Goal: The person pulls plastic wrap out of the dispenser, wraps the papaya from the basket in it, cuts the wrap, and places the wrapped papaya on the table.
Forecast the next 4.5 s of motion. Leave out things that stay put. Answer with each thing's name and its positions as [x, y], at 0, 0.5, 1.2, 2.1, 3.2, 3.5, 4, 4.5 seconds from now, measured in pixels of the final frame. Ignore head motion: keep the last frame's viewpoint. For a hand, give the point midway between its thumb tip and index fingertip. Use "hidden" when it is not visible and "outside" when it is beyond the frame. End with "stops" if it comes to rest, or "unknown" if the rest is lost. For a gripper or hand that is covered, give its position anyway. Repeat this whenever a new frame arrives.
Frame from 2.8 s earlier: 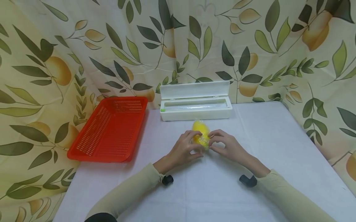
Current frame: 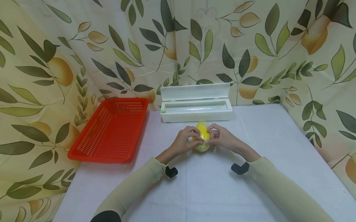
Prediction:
left hand: [209, 142] [209, 144] [197, 134] [200, 137] [200, 146] stops
right hand: [213, 137] [211, 139] [220, 129] [216, 138] [205, 152] [205, 152] [205, 146] [202, 138]

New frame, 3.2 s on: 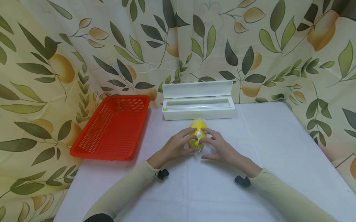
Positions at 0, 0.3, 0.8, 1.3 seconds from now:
right hand: [207, 151] [207, 150] [207, 145] [204, 137]

